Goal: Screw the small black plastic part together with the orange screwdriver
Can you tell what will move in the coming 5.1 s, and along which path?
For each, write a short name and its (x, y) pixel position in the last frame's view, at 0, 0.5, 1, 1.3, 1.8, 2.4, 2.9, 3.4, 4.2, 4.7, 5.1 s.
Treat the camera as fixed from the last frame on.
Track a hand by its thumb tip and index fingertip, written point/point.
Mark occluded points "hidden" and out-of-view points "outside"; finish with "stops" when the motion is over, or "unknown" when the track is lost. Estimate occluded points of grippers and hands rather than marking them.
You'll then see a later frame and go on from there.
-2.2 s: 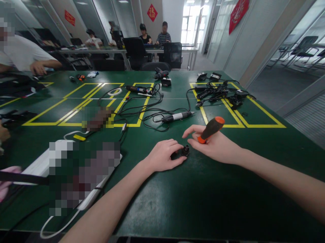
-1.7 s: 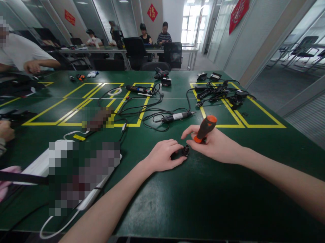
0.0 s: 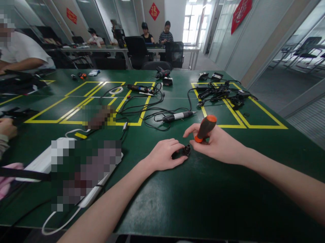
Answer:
orange and black screwdriver: (203, 131) (206, 133) (209, 136) (205, 135) (210, 136) (209, 136) (202, 132) (203, 131) (204, 131) (200, 128) (204, 131)

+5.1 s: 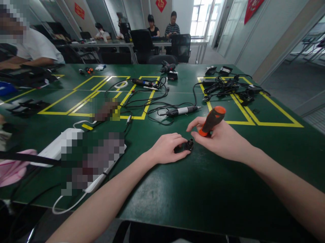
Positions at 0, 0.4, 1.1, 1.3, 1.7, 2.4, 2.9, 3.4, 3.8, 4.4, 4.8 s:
orange and black screwdriver: (209, 124) (213, 129) (209, 124) (208, 125) (207, 127) (200, 122) (206, 126) (207, 126) (210, 128) (209, 127) (207, 124)

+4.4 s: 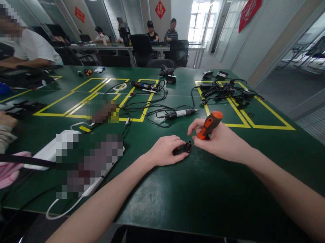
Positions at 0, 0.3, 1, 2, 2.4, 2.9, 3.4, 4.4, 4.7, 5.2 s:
orange and black screwdriver: (207, 129) (205, 126) (211, 133) (207, 132) (206, 129) (206, 131) (213, 131) (209, 130) (204, 131) (200, 129)
right hand: (197, 141)/(191, 137) (197, 141)/(190, 138) (195, 144)/(192, 139) (197, 146)/(191, 139) (196, 142)/(190, 138) (196, 144)/(189, 138) (199, 144)/(192, 137) (198, 144)/(193, 135) (195, 146)/(193, 140) (193, 147)/(194, 142)

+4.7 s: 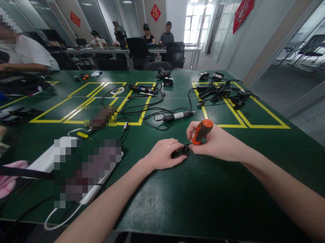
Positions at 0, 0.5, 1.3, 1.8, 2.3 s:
orange and black screwdriver: (200, 134) (196, 133) (193, 121) (186, 136) (182, 138)
left hand: (186, 158)/(182, 153) (186, 157)/(185, 152) (186, 157)/(182, 152) (185, 157)/(183, 151) (186, 153)/(185, 147)
right hand: (192, 149)/(190, 143) (190, 151)/(191, 145) (193, 138)/(190, 128) (196, 144)/(195, 146) (188, 153)/(187, 145)

